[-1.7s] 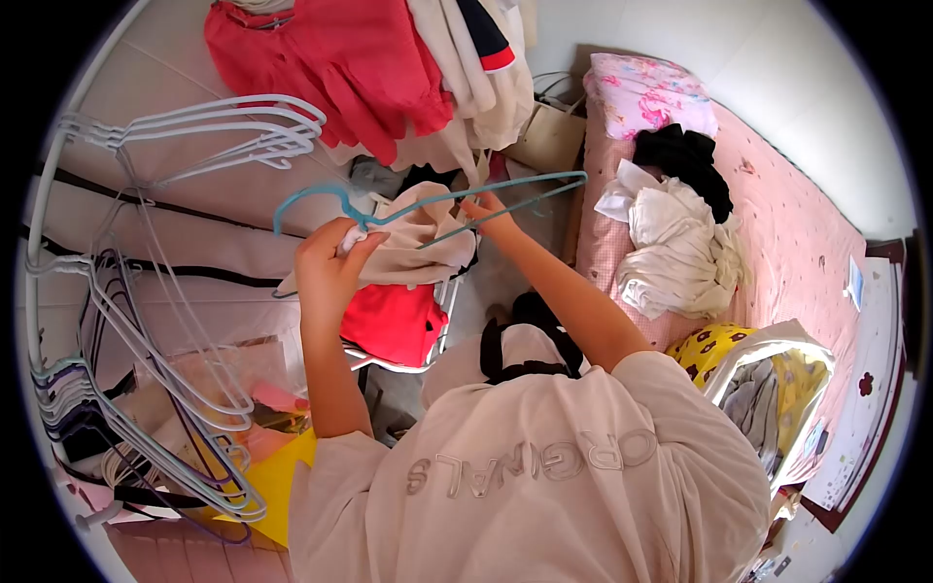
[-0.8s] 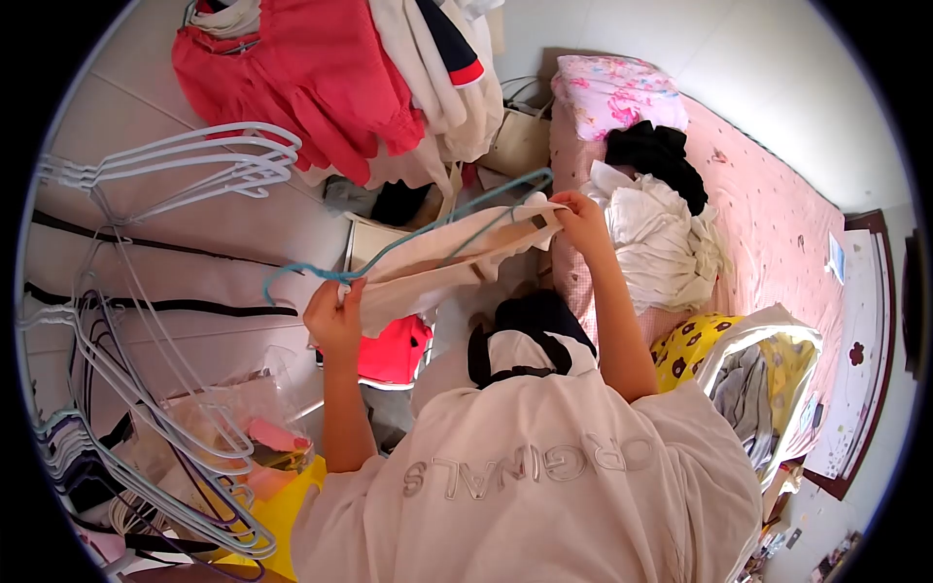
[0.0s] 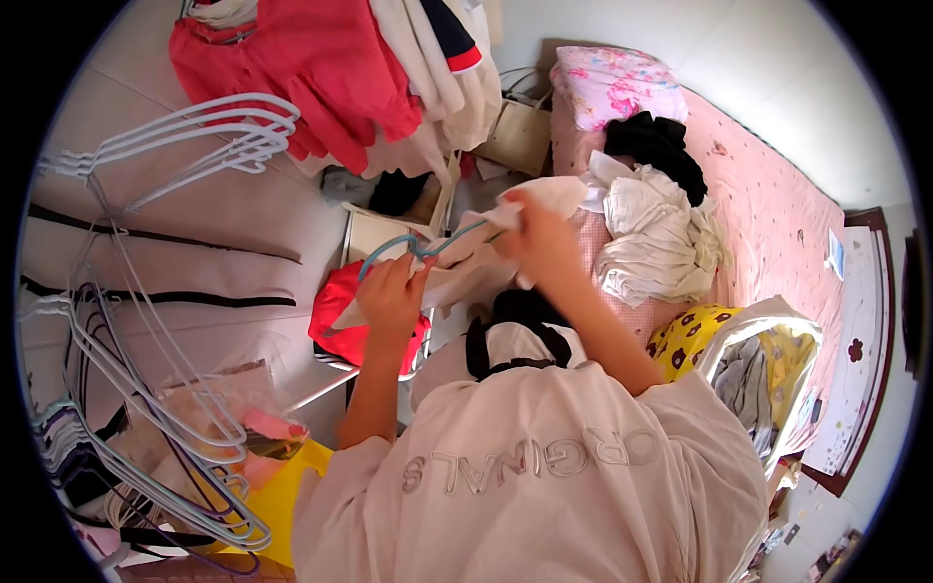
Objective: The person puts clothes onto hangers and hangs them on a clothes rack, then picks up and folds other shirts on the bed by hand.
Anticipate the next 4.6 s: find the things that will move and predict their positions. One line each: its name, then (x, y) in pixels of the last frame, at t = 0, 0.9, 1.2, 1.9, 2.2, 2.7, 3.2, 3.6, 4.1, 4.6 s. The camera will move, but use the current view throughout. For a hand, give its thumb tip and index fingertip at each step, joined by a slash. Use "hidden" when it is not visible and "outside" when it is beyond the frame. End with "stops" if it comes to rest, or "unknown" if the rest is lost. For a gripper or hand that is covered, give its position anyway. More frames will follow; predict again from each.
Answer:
teal plastic hanger: (433, 249) (474, 147) (459, 158) (420, 173) (391, 176) (259, 65) (162, 5) (172, 3) stops
white short-sleeved top: (474, 259) (478, 220) (470, 225) (465, 248) (463, 237) (410, 175) (269, 85) (260, 82) (290, 70) (290, 70)
bunch of white hangers: (197, 134) (197, 134) (197, 134) (197, 134) (185, 145) (138, 238) (138, 257) stops
left hand: (423, 263)/(408, 258) (341, 208)/(321, 197) (370, 207)/(355, 201) (351, 212)/(343, 206) (218, 211)/(259, 142) (168, 296)/(173, 272) (187, 319)/(197, 286) (303, 288)/(318, 272) (401, 263)/(413, 261) (480, 276)/(483, 276)
right hand: (510, 233)/(515, 198) (592, 167)/(594, 156) (589, 166)/(587, 152) (572, 195)/(571, 188) (561, 214)/(553, 210) (488, 132)/(456, 117) outside (329, 22)/outside (469, 146)/(466, 137) (593, 303)/(613, 297)

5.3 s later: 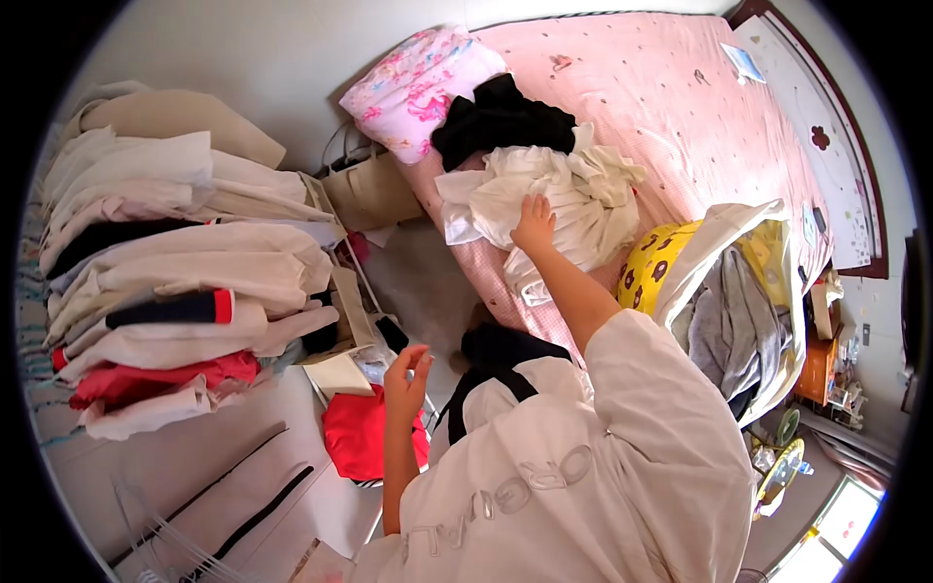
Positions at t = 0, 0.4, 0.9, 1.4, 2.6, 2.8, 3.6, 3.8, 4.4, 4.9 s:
white ruffled blouse: (542, 192) (542, 192) (526, 189) (508, 161) (408, 276) (403, 277) (362, 378) (349, 381) (333, 399) (353, 451)
left hand: (425, 356)/(426, 350) (444, 292)/(442, 286) (434, 289)/(433, 282) (481, 226)/(441, 171) (354, 265)/(305, 227) (342, 277)/(335, 265) (270, 415)/(273, 415) (261, 443)/(268, 444) (271, 460)/(264, 454) (286, 496)/(276, 494)
right hand: (517, 230)/(529, 199) (528, 231)/(550, 211) (548, 190)/(546, 181) (571, 78)/(571, 62) (348, 258)/(338, 247) (371, 221)/(346, 204) (354, 328)/(348, 309) (339, 320)/(342, 297) (312, 432)/(279, 412) outside

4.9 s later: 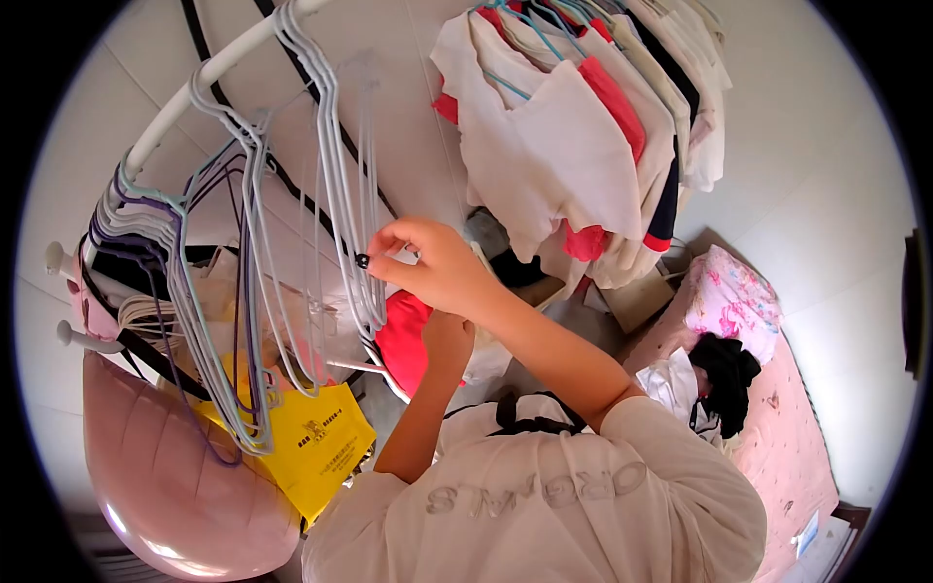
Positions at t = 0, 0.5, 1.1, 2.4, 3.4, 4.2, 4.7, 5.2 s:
white ruffled blouse: (488, 354) (478, 351) (489, 346) (546, 290) (530, 285) (599, 348) (555, 330) (645, 339)
white plastic hanger: (354, 182) (351, 185) (494, 117) (578, 310) (572, 324) (623, 326) (613, 296) (627, 315)
left hand: (471, 306)/(465, 293) (445, 301)/(449, 303) (492, 313)/(500, 303) (529, 254)/(528, 242) (494, 238)/(496, 227) (586, 310)/(567, 301) (567, 284)/(547, 282) (556, 296)/(546, 293)
right hand: (375, 269)/(378, 244) (369, 266)/(371, 258) (549, 157)/(546, 158) (660, 383)/(651, 379) (640, 403)/(637, 393) (653, 351)/(643, 347) (585, 350)/(583, 347) (724, 342)/(722, 340)

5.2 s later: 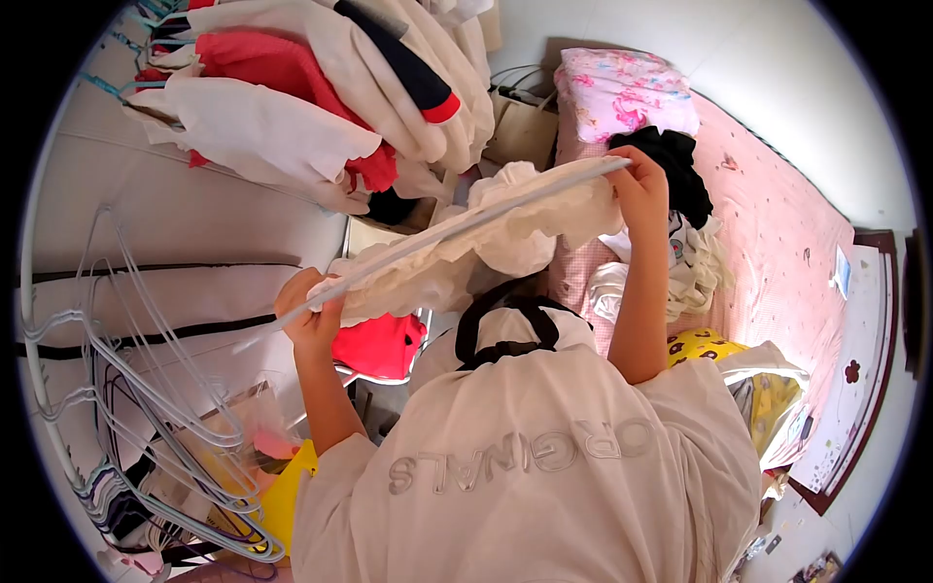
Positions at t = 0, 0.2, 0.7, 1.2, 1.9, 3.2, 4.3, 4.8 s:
white ruffled blouse: (481, 240) (499, 234) (520, 251) (503, 256) (481, 267) (409, 276) (494, 258) (494, 269)
white plastic hanger: (437, 233) (448, 255) (477, 267) (460, 259) (440, 266) (399, 249) (437, 259) (454, 224)
left hand: (340, 283)/(333, 285) (341, 289)/(332, 282) (361, 302)/(347, 297) (335, 294)/(332, 290) (367, 281)/(354, 291) (331, 270)/(317, 291) (425, 262)/(405, 281) (427, 251)/(415, 240)
right hand: (606, 164)/(603, 162) (639, 186)/(637, 185) (673, 192)/(665, 188) (662, 201)/(633, 203) (627, 231)/(595, 230) (503, 238)/(496, 246) (564, 218)/(568, 220) (559, 233)/(561, 223)

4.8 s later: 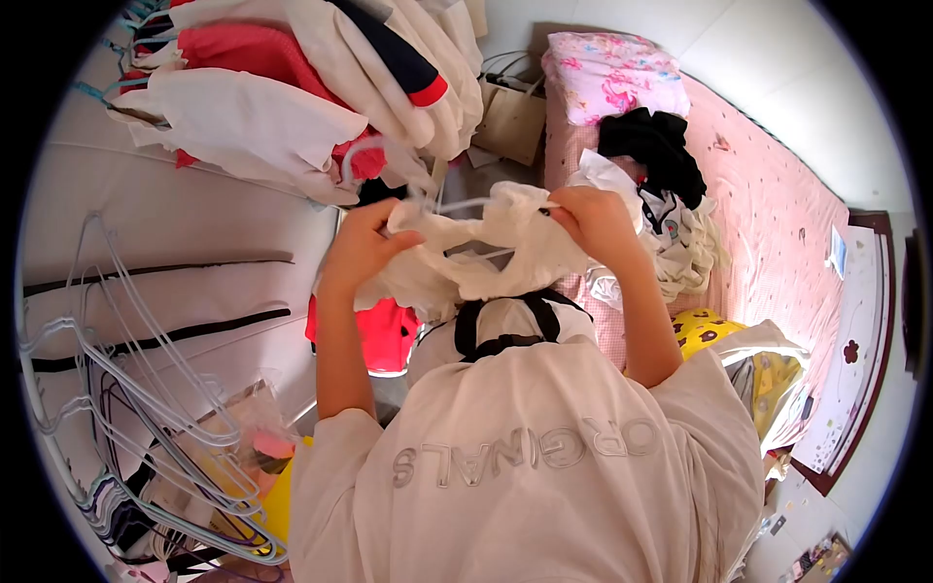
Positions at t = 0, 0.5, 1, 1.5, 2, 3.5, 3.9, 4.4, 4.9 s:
white ruffled blouse: (488, 251) (502, 223) (461, 229) (437, 240) (371, 271) (187, 185) (238, 130) (272, 165) (272, 165)
white plastic hanger: (445, 206) (474, 169) (459, 186) (364, 199) (267, 247) (86, 112) stops
left hand: (419, 235)/(406, 225) (387, 207)/(379, 194) (357, 213)/(359, 225) (308, 261)/(296, 265) (257, 272)/(243, 265) (328, 235)/(279, 224) (373, 200)/(335, 177) (463, 299)/(450, 267) (518, 248)/(513, 218)
right hand: (554, 211)/(555, 201) (587, 190)/(589, 187) (578, 191)/(577, 184) (562, 165)/(555, 141) (454, 244)/(454, 240) (188, 157)/(133, 152) (360, 156)/(333, 132) (530, 275)/(536, 247) (599, 293)/(617, 280)

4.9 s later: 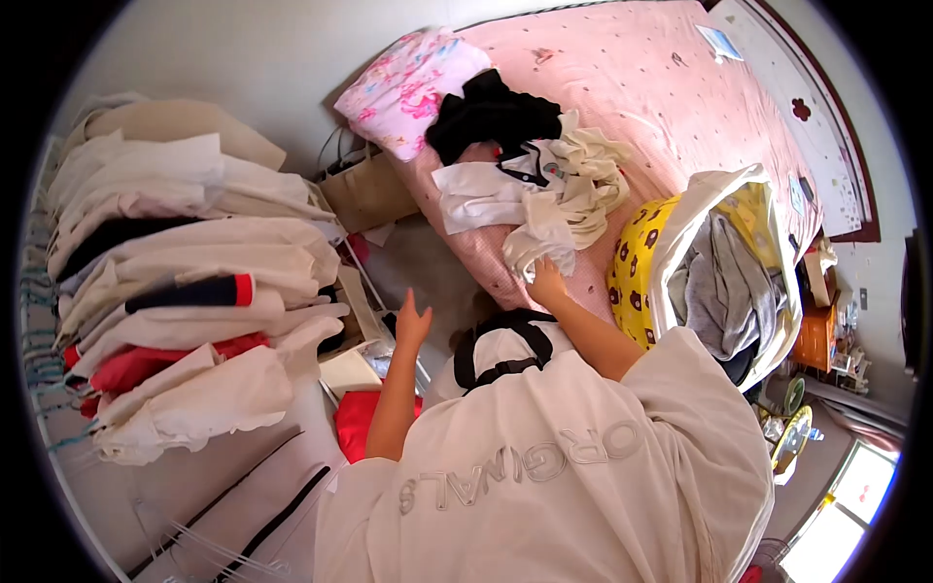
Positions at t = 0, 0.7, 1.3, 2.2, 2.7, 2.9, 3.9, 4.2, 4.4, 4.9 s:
cream knit garment: (544, 240) (555, 222) (550, 224) (503, 213) (463, 270) (461, 245) (371, 355) (385, 363) (390, 396) (378, 358)
left hand: (430, 309)/(409, 289) (464, 266)/(447, 244) (472, 264)/(463, 246) (501, 241)/(481, 199) (452, 284)/(441, 237) (445, 260)/(427, 234) (315, 395)/(311, 389) (356, 414)/(339, 400) (367, 429)/(332, 404) (424, 397)/(401, 384)
right hand: (529, 284)/(537, 259) (539, 243)/(541, 236) (561, 171)/(576, 144) (510, 220)/(511, 203) (463, 237)/(447, 225) (443, 237)/(426, 229) (369, 290)/(362, 283) (366, 349)/(354, 344) (361, 401)/(347, 400) (333, 367)/(325, 356)

